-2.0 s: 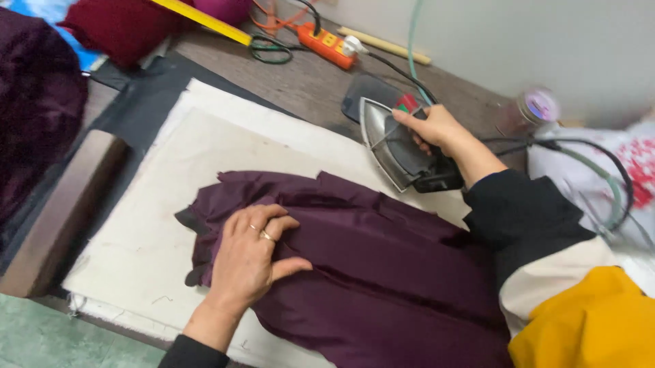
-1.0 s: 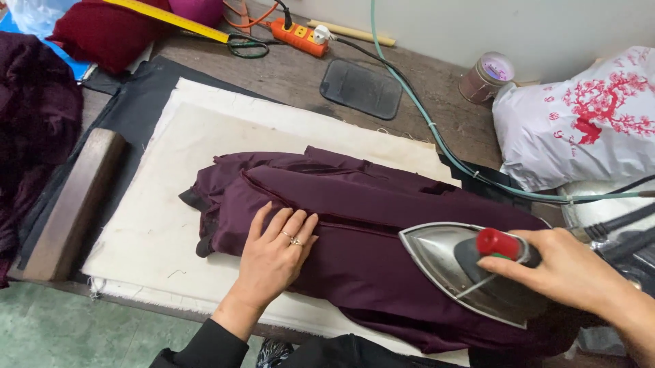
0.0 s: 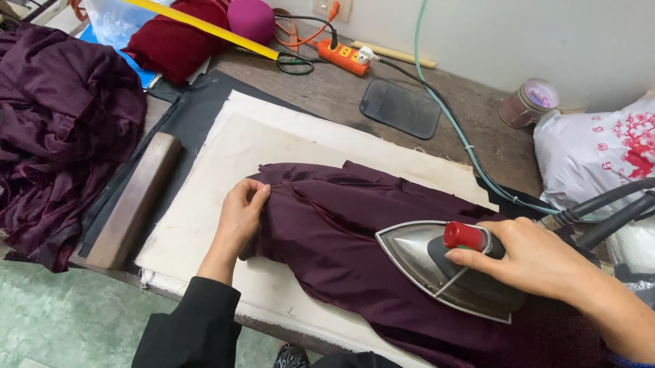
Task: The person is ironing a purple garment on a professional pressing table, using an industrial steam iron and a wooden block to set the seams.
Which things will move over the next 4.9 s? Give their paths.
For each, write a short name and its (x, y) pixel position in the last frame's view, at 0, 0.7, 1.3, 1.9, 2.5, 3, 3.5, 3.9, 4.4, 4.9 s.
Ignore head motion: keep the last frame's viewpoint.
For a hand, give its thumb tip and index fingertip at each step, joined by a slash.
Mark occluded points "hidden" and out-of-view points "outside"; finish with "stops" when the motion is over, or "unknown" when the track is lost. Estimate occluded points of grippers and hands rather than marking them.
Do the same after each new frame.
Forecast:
industrial steam iron: (461, 266) (458, 266) (456, 263) (456, 262) (456, 261) (456, 262) (451, 260) (416, 252) (392, 239) (527, 282)
wooden pressing block: (134, 200) (134, 200) (134, 200) (134, 200) (134, 200) (134, 200) (134, 200) (134, 200) (137, 190) (158, 179)
purple garment: (389, 261) (390, 262) (392, 263) (392, 263) (392, 264) (392, 264) (391, 264) (390, 272) (391, 237) (391, 237)
left hand: (268, 186)/(269, 194) (311, 216)/(321, 217) (305, 175)/(303, 179) (314, 192)/(307, 187) (329, 208)/(315, 183) (324, 238)/(338, 212) (331, 240)/(342, 211) (318, 228)/(326, 203) (171, 200)/(144, 178) (169, 206)/(142, 181)
right hand: (448, 256)/(468, 259) (447, 258)/(468, 263) (446, 257)/(475, 264) (446, 258)/(477, 263) (447, 257)/(478, 263) (447, 257)/(478, 264) (440, 254)/(472, 260) (401, 245)/(443, 251) (366, 225)/(419, 235) (521, 245)/(555, 272)

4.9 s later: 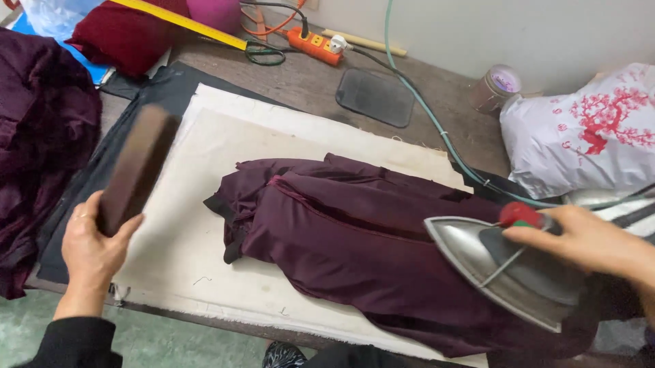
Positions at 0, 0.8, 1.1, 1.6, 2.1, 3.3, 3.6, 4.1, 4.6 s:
industrial steam iron: (512, 264) (414, 120) (384, 111) stops
wooden pressing block: (125, 189) (269, 174) (101, 230) (103, 239) stops
purple garment: (389, 250) (389, 250) (389, 250) (389, 250) (387, 245) (403, 242) (413, 251) (415, 259) (411, 262)
left hand: (142, 219)/(107, 193) (274, 209)/(260, 172) (124, 247)/(83, 236) (325, 274)/(300, 258) (345, 277)/(327, 274) (299, 217)/(291, 211) (301, 222)/(285, 212) (294, 206)/(284, 212) (301, 212)/(291, 212)
right hand: (505, 230)/(537, 252) (399, 95)/(424, 107) (368, 89)/(388, 100) (402, 200)/(395, 197) (417, 205)/(424, 206) (442, 201)/(445, 203) (478, 228)/(490, 231) (528, 318)/(535, 325) (439, 240)/(438, 225)

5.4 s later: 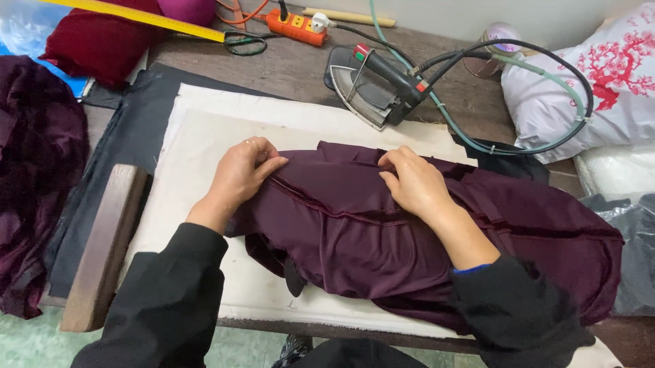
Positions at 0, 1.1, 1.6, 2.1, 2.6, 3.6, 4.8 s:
industrial steam iron: (377, 88) (377, 88) (377, 88) (377, 88) (377, 88) (379, 88) (416, 207)
purple garment: (414, 237) (416, 231) (416, 232) (415, 230) (415, 231) (365, 207) (385, 238)
left hand: (285, 160)/(276, 161) (246, 204)/(245, 194) (260, 200)/(271, 176) (308, 235)/(324, 209) (330, 249)/(345, 214) (363, 250)/(362, 210) (323, 246)/(319, 212)
right hand: (385, 174)/(384, 167) (410, 241)/(417, 237) (383, 231)/(372, 221) (379, 228)/(371, 214) (402, 234)/(369, 219) (360, 61)/(370, 70) (413, 230)/(440, 195)

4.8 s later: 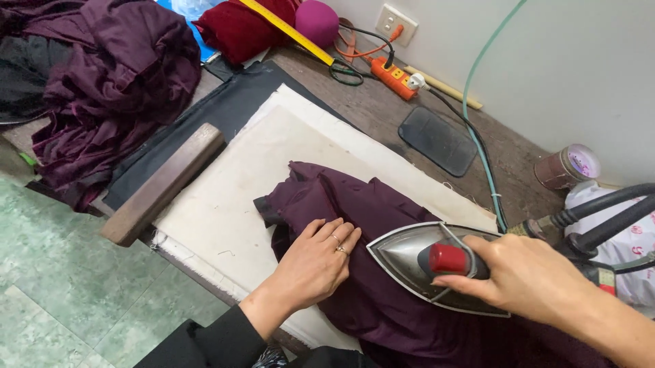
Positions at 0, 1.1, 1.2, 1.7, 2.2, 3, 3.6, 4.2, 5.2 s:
industrial steam iron: (448, 266) (389, 213) (383, 207) (384, 200) (428, 247) (508, 180) (448, 151) stops
wooden pressing block: (164, 184) (164, 184) (164, 184) (165, 182) (188, 155) (359, 213) (164, 178) (225, 167) (225, 167)
purple garment: (399, 286) (393, 285) (393, 285) (405, 273) (405, 273) (405, 273) (405, 273) (422, 295) (423, 294)
left hand: (349, 261)/(359, 230) (299, 186)/(315, 187) (284, 182)/(300, 182) (188, 181)/(177, 156) (209, 171)/(198, 138) (352, 253)/(391, 226) (192, 185)/(177, 156) (315, 219)/(318, 193) (318, 166)/(313, 169)
right hand: (439, 283)/(476, 264) (360, 205)/(399, 199) (348, 192)/(390, 188) (345, 172)/(388, 176) (406, 246)/(447, 242) (499, 138)/(531, 166) (447, 132)/(461, 134) outside/(587, 357) (600, 336)/(613, 331)

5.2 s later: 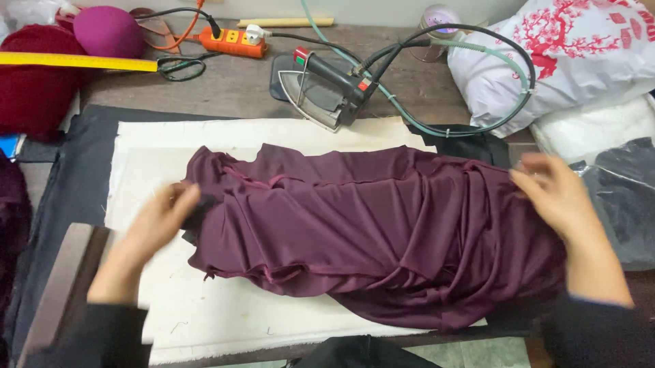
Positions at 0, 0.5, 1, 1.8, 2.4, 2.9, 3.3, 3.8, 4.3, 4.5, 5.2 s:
purple garment: (374, 230) (355, 234) (335, 230) (334, 206) (330, 221) (337, 217) (342, 220) (348, 216) (304, 213) (287, 211) (292, 239)
left hand: (196, 191)/(198, 194) (177, 244)/(179, 241) (191, 199)/(182, 177) (133, 176)/(137, 200) (218, 250)/(211, 218) (190, 232)/(187, 223) (196, 246)/(193, 237) (196, 242)/(195, 235) (125, 230)/(127, 224) (177, 244)/(172, 232) (80, 251)/(72, 267)
right hand: (514, 174)/(522, 162) (519, 256)/(536, 255) (548, 233)/(552, 235) (517, 146)/(520, 132) (511, 285)/(533, 275) (581, 238)/(596, 271) (625, 270)/(618, 265) (603, 168)/(580, 146) (514, 134)/(506, 155) (437, 309)/(428, 299) (473, 346)/(470, 308)

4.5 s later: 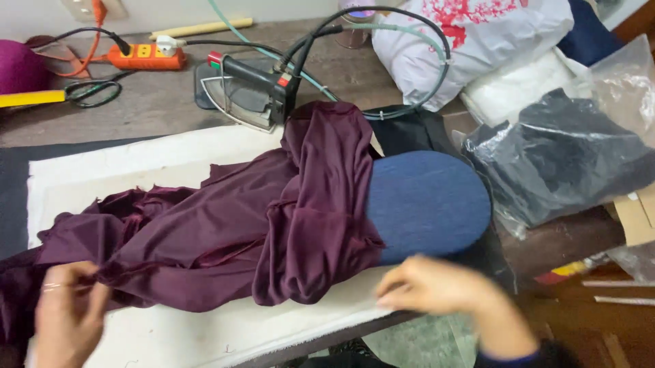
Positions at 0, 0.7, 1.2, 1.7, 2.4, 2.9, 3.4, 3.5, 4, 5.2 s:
purple garment: (235, 225) (239, 254) (264, 244) (279, 223) (277, 230) (280, 229) (277, 228) (278, 228) (277, 221) (296, 219)
left hand: (106, 284)/(97, 273) outside (55, 292)/(48, 277) (71, 241)/(65, 242) (117, 278)/(108, 273) (38, 297)/(44, 291) (118, 250)/(117, 254) (107, 246)/(102, 250) (265, 245)/(257, 224) (414, 220)/(419, 194)
right hand: (379, 295)/(373, 286) (420, 323)/(417, 286) (453, 169)/(444, 175) (470, 108)/(478, 105) (465, 214)/(474, 226) (485, 187)/(487, 192) (453, 154)/(459, 153) (462, 153)/(466, 152) (487, 186)/(489, 191) (476, 184)/(484, 179)

